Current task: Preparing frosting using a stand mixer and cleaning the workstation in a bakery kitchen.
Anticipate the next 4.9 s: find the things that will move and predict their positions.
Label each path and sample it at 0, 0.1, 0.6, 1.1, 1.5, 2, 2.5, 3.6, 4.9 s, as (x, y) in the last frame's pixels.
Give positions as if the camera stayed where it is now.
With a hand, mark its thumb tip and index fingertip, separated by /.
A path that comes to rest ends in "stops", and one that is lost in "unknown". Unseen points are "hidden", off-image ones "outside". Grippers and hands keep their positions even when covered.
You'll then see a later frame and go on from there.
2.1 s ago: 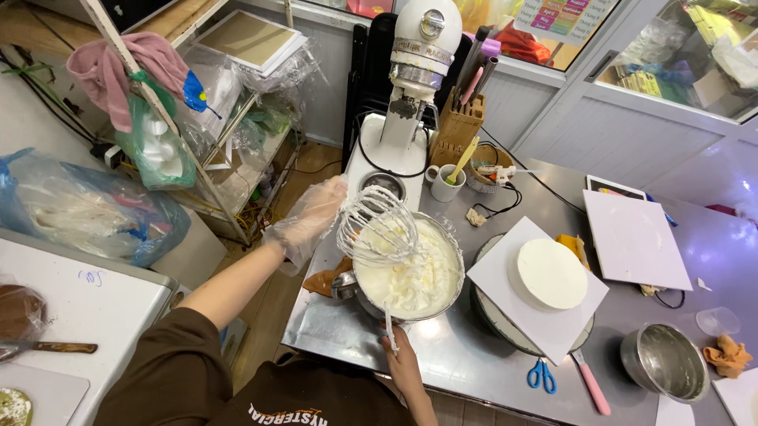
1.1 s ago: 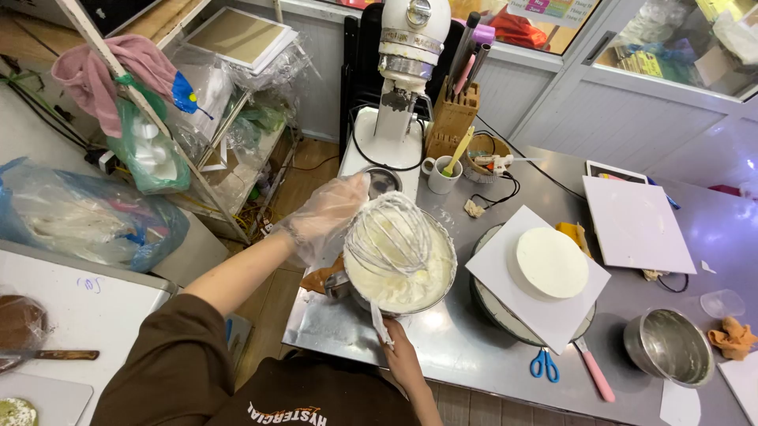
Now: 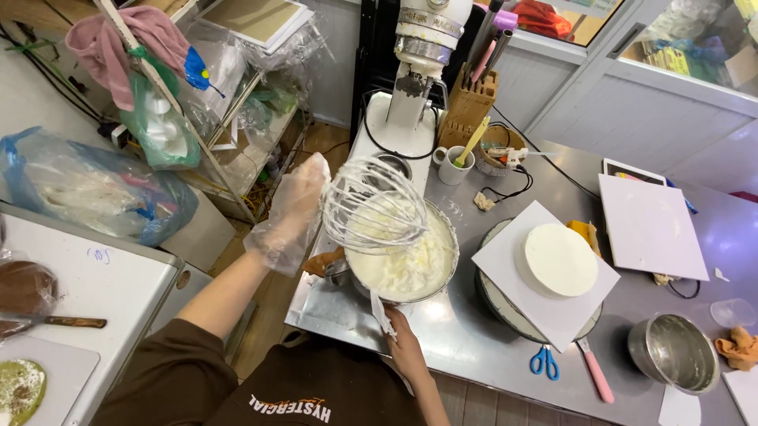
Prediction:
wire whisk attachment: (372, 207) (369, 208) (366, 225) (343, 223) (344, 244) (406, 205) (396, 199) (393, 193) (403, 184)
white spatula: (381, 314) (384, 317) (384, 349) (368, 348) (379, 308) (406, 295) (436, 282) (432, 294) (406, 281)
left hand: (323, 169)/(320, 156) (325, 172)/(323, 166) (318, 186)/(322, 207) (306, 212)/(323, 230) (304, 240)/(327, 232) (352, 240)/(357, 200) (352, 193)/(361, 210) (357, 207)/(373, 194) (353, 218)/(360, 215)
right hand: (387, 336)/(383, 312) (386, 337)/(385, 315) (379, 368)/(383, 352) (376, 401)/(375, 401) (391, 363)/(398, 353) (413, 336)/(417, 332) (446, 329)/(448, 324) (447, 338)/(449, 337) (408, 328)/(416, 315)

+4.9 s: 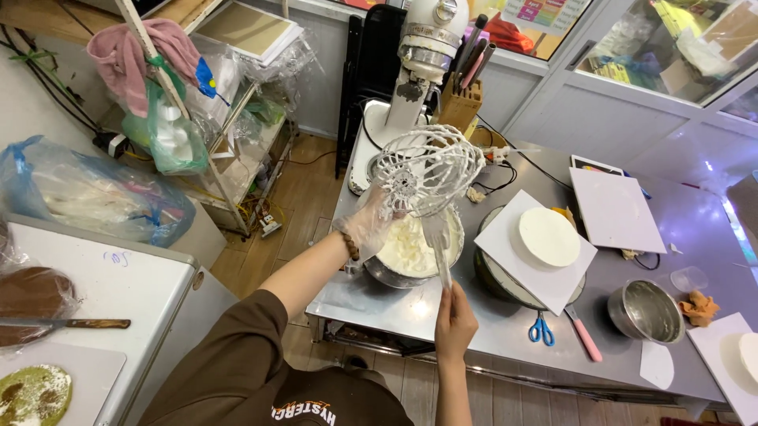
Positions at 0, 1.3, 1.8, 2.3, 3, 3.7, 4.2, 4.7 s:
wire whisk attachment: (426, 170) (394, 177) (387, 187) (405, 192) (411, 190) (387, 191) (389, 213) (385, 211)
white spatula: (439, 251) (472, 265) (478, 255) (476, 251) (473, 255) (434, 270) (432, 240) (434, 265)
left hand: (381, 204)/(389, 200) (369, 197)/(379, 190) (369, 196)/(373, 193) (370, 193)/(372, 185) (360, 181)/(361, 174) (340, 176)/(342, 180) (370, 195)/(361, 196) (368, 193)/(357, 198)
right hand: (445, 292)/(450, 280) (490, 309)/(489, 299) (473, 307)/(478, 290) (474, 298)/(459, 284) (458, 310)/(469, 291) (442, 328)/(450, 303) (438, 305)/(444, 281) (438, 323)/(442, 305)

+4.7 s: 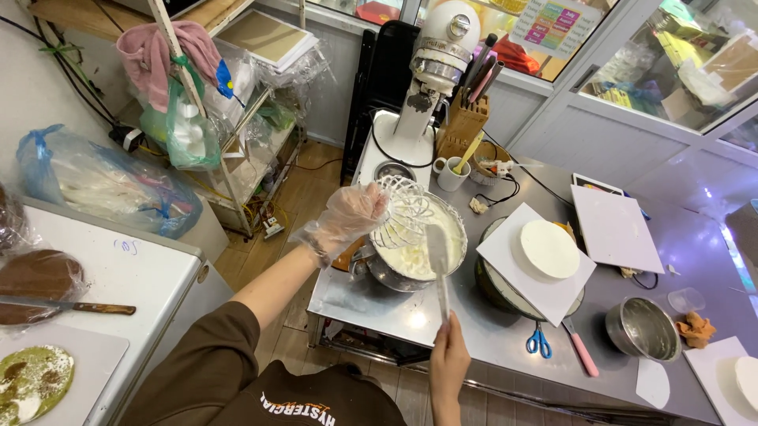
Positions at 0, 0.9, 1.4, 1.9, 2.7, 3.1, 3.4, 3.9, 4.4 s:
wire whisk attachment: (398, 213) (396, 187) (454, 173) (648, 299) (657, 321) stops
white spatula: (441, 270) (413, 282) (486, 280) outside (732, 382) (550, 311) (417, 278) (335, 252) (412, 166)
left hand: (382, 195)/(371, 199) (360, 155)/(358, 167) (413, 164)/(433, 179) (636, 282)/(624, 272) (610, 249)/(668, 253) (497, 239)/(462, 217) (356, 235)/(341, 220) (312, 223)/(304, 211) (332, 269)/(339, 254)
right hand: (442, 327)/(447, 310) (432, 348)/(435, 320) (490, 337)/(497, 313) outside (659, 396)/(669, 398) (491, 336)/(514, 343) (390, 322)/(400, 313) (335, 270)/(345, 274) (378, 195)/(390, 198)

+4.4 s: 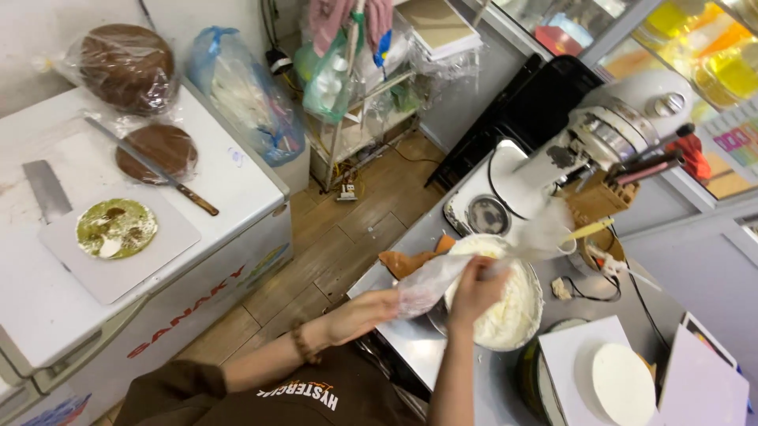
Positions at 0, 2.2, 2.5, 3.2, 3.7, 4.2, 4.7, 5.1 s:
white spatula: (527, 243) (547, 359) (578, 317) (509, 325) (510, 304) (511, 278) (508, 293) (513, 273)
large steel mixing bowl of cream: (495, 295) (495, 295) (495, 295) (471, 290) (485, 290) (479, 290) stops
right hand: (475, 249)/(484, 258) (589, 409)/(579, 398) (619, 369)/(619, 362) (539, 335)/(542, 341) (471, 313)/(464, 334) (531, 291)/(513, 303) (508, 312)/(503, 309) (547, 293)/(545, 292)

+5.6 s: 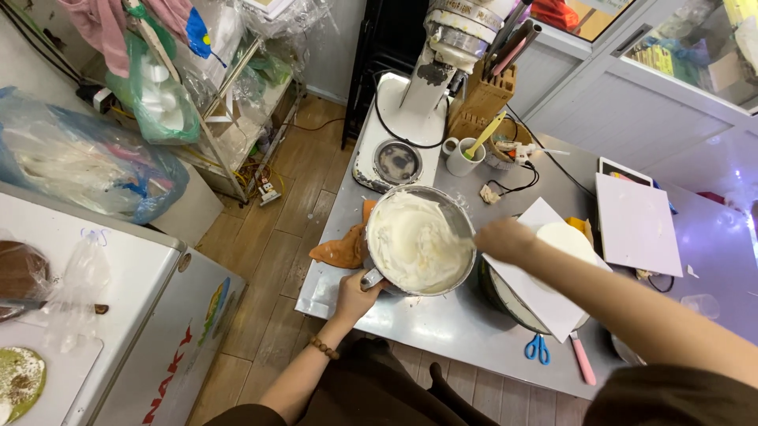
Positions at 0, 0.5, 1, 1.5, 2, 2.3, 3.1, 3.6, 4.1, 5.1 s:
white spatula: (457, 244) (423, 280) (441, 252) (470, 238) (411, 208) (446, 261) (444, 259) (467, 252) (458, 273) (472, 254)
right hand: (491, 243)/(496, 249) (439, 284)/(430, 287) (464, 265)/(447, 244) (517, 251)/(512, 246) (430, 212)/(425, 210) (484, 267)/(468, 262) (483, 272)/(471, 262) (518, 267)/(508, 262) (475, 270)/(483, 277) (500, 285)/(505, 257)

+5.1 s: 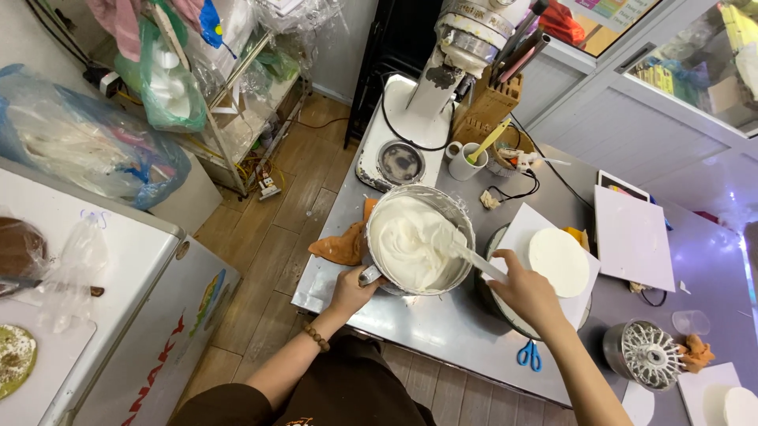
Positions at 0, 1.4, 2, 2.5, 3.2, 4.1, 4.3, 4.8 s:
white spatula: (465, 253) (424, 263) (458, 255) (444, 247) (442, 256) stops
large steel mixing bowl of cream: (419, 240) (419, 238) (421, 239) (419, 240) (415, 241) (392, 236) (391, 239) (407, 235)
yellow and translucent plastic scrapers: (577, 238) (577, 238) (577, 238) (577, 238) (577, 238) (579, 231) (587, 226) (603, 182)
left hand: (390, 279)/(370, 283) (389, 278)/(370, 281) (390, 279)/(370, 286) (388, 279)/(373, 282) (383, 283)/(376, 276) (363, 279)/(349, 271) (357, 286)/(349, 276) (366, 284)/(362, 270)
right hand: (492, 285)/(498, 258) (444, 260)/(437, 277) (496, 266)/(510, 276) (474, 252)/(485, 257) (475, 285)/(491, 261) (581, 235)/(592, 241) (616, 212)/(616, 216) (646, 175)/(644, 184)

